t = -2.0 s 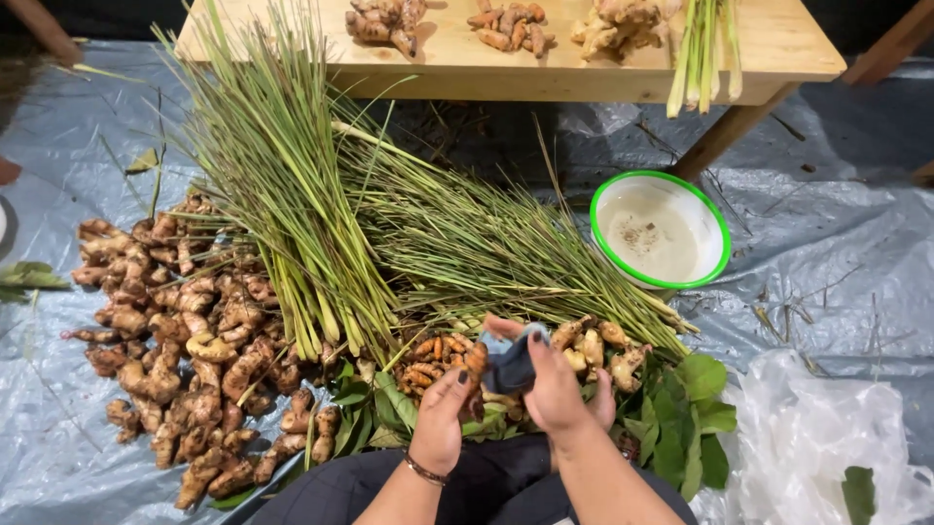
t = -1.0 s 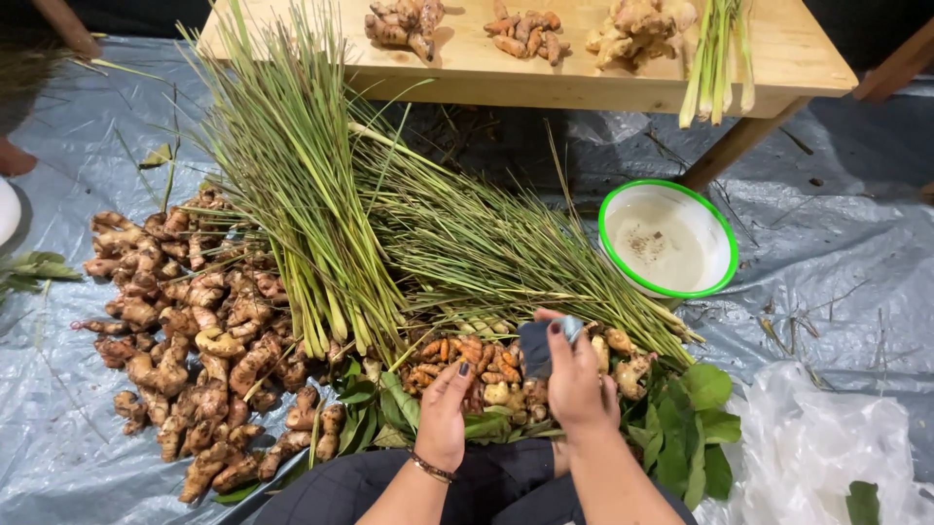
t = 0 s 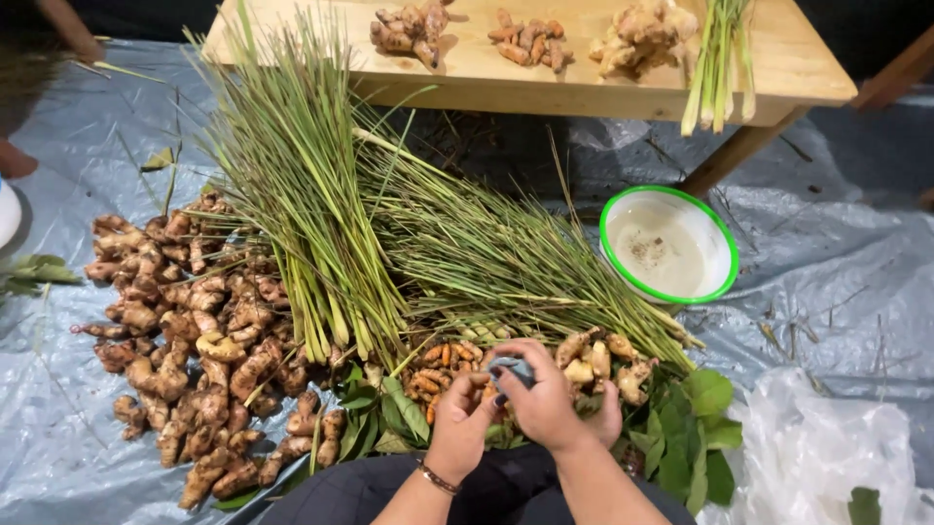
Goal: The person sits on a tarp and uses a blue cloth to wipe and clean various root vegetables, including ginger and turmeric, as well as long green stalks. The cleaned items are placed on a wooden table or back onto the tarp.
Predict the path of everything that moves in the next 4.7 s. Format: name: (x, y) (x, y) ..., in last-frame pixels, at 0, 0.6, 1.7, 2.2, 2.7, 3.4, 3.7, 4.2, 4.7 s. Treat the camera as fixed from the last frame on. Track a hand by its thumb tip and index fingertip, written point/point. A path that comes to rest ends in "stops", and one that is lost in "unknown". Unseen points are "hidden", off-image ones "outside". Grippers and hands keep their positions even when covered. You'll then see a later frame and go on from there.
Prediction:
blue cloth: (509, 373) (536, 351) (509, 377) (509, 377) (510, 371) (477, 376) (496, 365) (480, 368) (487, 374)
orange turmeric root: (487, 395) (508, 384) (492, 401) (486, 385) (491, 389) (451, 363) (454, 353) (459, 368) (462, 371)
left hand: (495, 400)/(492, 380) (502, 403)/(504, 377) (491, 391)/(494, 387) (479, 380)/(495, 374) (497, 398)/(497, 374) (457, 372)/(450, 354) (444, 354)/(438, 340) (464, 370)/(462, 356) (463, 372)/(460, 355)
right hand: (503, 378)/(498, 353) (542, 339)/(530, 333) (506, 369)/(502, 363) (501, 369)/(492, 345) (508, 361)/(500, 358) (489, 390)/(469, 358) (496, 365)/(506, 322) (481, 385)/(472, 353) (478, 381)/(491, 383)

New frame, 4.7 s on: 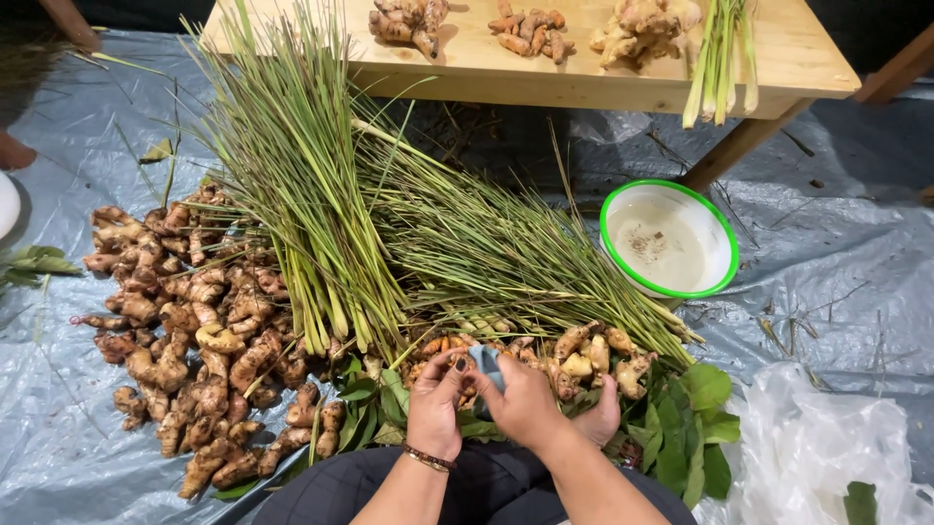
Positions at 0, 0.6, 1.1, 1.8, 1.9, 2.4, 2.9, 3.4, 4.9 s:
blue cloth: (486, 370) (486, 372) (502, 379) (500, 342) (493, 344) (499, 364) (506, 363) (516, 365) (491, 374)
orange turmeric root: (461, 367) (465, 365) (461, 363) (477, 374) (479, 377) (493, 394) (486, 380) (497, 371) hidden
left hand: (462, 369)/(459, 352) (465, 371)/(462, 352) (442, 360)/(450, 337) (476, 375)/(474, 353) (481, 381)/(483, 360) (500, 407)/(490, 377) (474, 382)/(481, 369) (492, 389)/(495, 374) (465, 371)/(472, 353)
right hand: (477, 378)/(490, 380) (486, 377)/(483, 361) (517, 354)/(504, 362) (508, 367)/(499, 333) (482, 378)/(470, 347) (509, 365)/(500, 354) (502, 370)/(493, 336) (512, 363)/(505, 345) (489, 381)/(489, 345)

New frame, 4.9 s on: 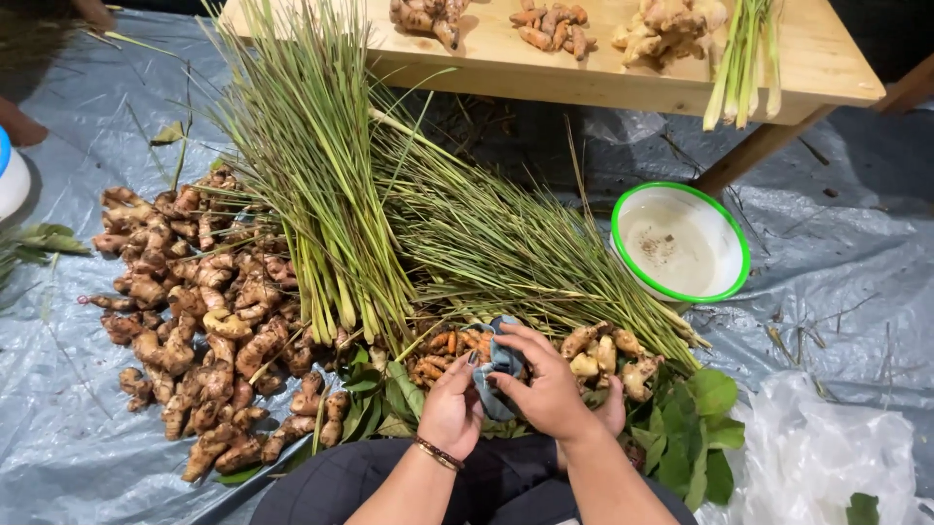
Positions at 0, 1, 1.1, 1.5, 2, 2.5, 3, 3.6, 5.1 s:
blue cloth: (498, 372) (524, 370) (490, 358) (493, 376) (522, 385) (498, 378) (505, 367) (524, 372) (497, 374)
orange turmeric root: hidden (474, 354) (476, 370) (482, 366) (490, 361) (491, 369) (491, 378) (514, 383) (481, 368)
left hand: (470, 368)/(478, 350) (474, 363)/(476, 345) (468, 365)/(471, 347) (482, 376)/(483, 364) (482, 372)/(486, 359) (489, 391)/(495, 371) (476, 378)/(493, 374) (508, 393)/(516, 382) (494, 383)/(485, 363)
right hand: (496, 379)/(496, 343) (502, 371)/(515, 372) (489, 382)/(488, 372) (499, 368)/(497, 357) (533, 345)/(537, 331) (505, 356)/(501, 347) (507, 357)/(491, 340) (534, 348)/(519, 354) (508, 358)/(497, 348)

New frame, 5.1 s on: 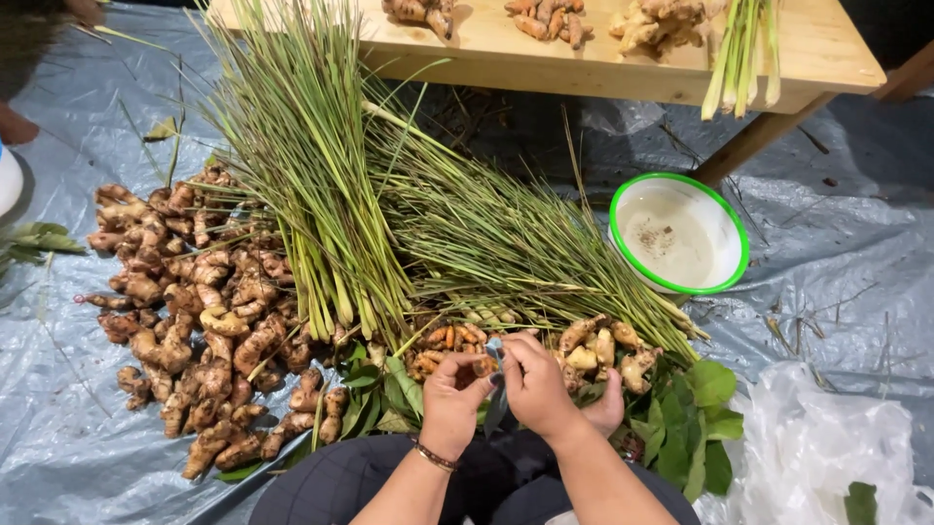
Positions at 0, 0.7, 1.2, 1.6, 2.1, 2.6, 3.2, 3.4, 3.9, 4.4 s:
blue cloth: (495, 372) (473, 351) (492, 398) (494, 368) (484, 362) (514, 361) (488, 369) (503, 394) (491, 380) (507, 394)
left hand: (492, 381)/(483, 362) (464, 360)/(467, 344) (489, 371)/(485, 337) (491, 374)/(485, 355) (475, 364)/(472, 344) (464, 352)/(469, 324) (466, 364)/(488, 382) (461, 361)/(478, 383) (475, 374)/(485, 395) (477, 375)/(484, 394)
right hand: (505, 356)/(495, 346) (479, 367)/(474, 341) (506, 355)/(498, 343) (507, 357)/(500, 355) (489, 363)/(483, 340) (529, 348)/(540, 328) (489, 361)/(492, 344) (521, 340)/(520, 328) (489, 372)/(489, 359) (506, 356)/(505, 355)

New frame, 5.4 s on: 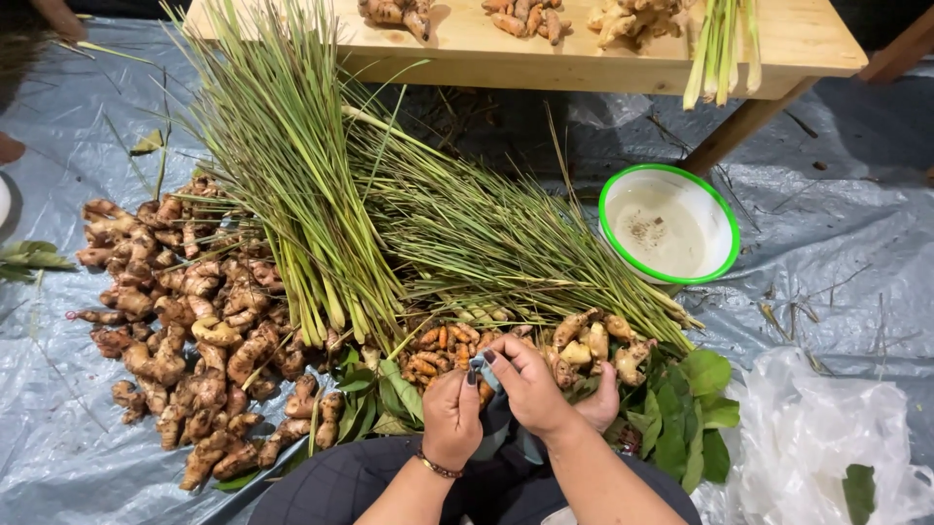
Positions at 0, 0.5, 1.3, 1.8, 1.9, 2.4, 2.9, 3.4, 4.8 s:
blue cloth: (490, 382) (514, 373) (485, 358) (458, 373) (460, 367) (470, 374) (488, 358) (504, 375) (468, 349)
orange turmeric root: (483, 388) (461, 371) (467, 367) (437, 360) (435, 359) (449, 365) (463, 371) (489, 392) hidden
left hand: (473, 380)/(477, 399) (440, 362)/(464, 368) (445, 355)/(473, 366) (415, 346)/(439, 341) (417, 345)/(444, 341) (463, 360)/(477, 376) (447, 356)/(462, 370) (475, 369)/(490, 383) (464, 361)/(479, 361)
right hand: (489, 358)/(481, 363) (537, 325)/(528, 323) (493, 354)/(487, 330) (471, 407)/(451, 392) (482, 381)/(467, 359) (480, 370)/(468, 351) (493, 365)/(484, 350) (507, 346)/(499, 336) (488, 370)/(476, 349)

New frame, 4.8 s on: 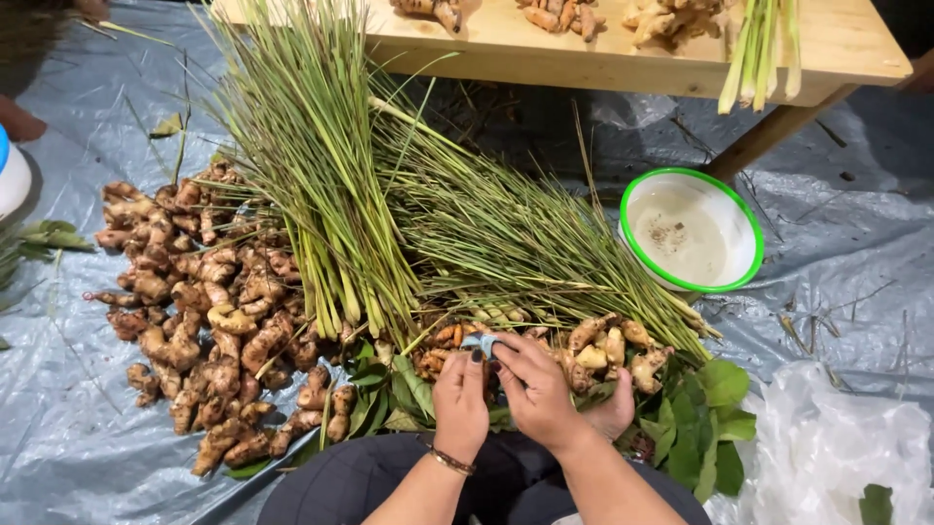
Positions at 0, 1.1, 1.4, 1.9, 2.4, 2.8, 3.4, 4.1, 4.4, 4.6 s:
blue cloth: (480, 349) (473, 350) (493, 363) (506, 368) (525, 363) (457, 390) (473, 354) (494, 368) (469, 371) (462, 373)
left hand: (476, 360)/(490, 361) (440, 348)/(457, 338) (437, 345)/(448, 338) (494, 371)/(485, 365) (453, 346)/(472, 340) (437, 340)/(450, 332) (463, 354)/(481, 342) (469, 359)/(484, 355) (466, 358)/(473, 349) (466, 361)/(468, 348)
right hand: (500, 370)/(489, 349) (480, 403)/(472, 393) (532, 381)/(537, 364) (527, 364)/(524, 344) (534, 353)/(522, 326) (480, 417)/(457, 392) (481, 365)/(467, 332) (528, 351)/(542, 327) (501, 358)/(486, 326) (478, 375)/(474, 333)

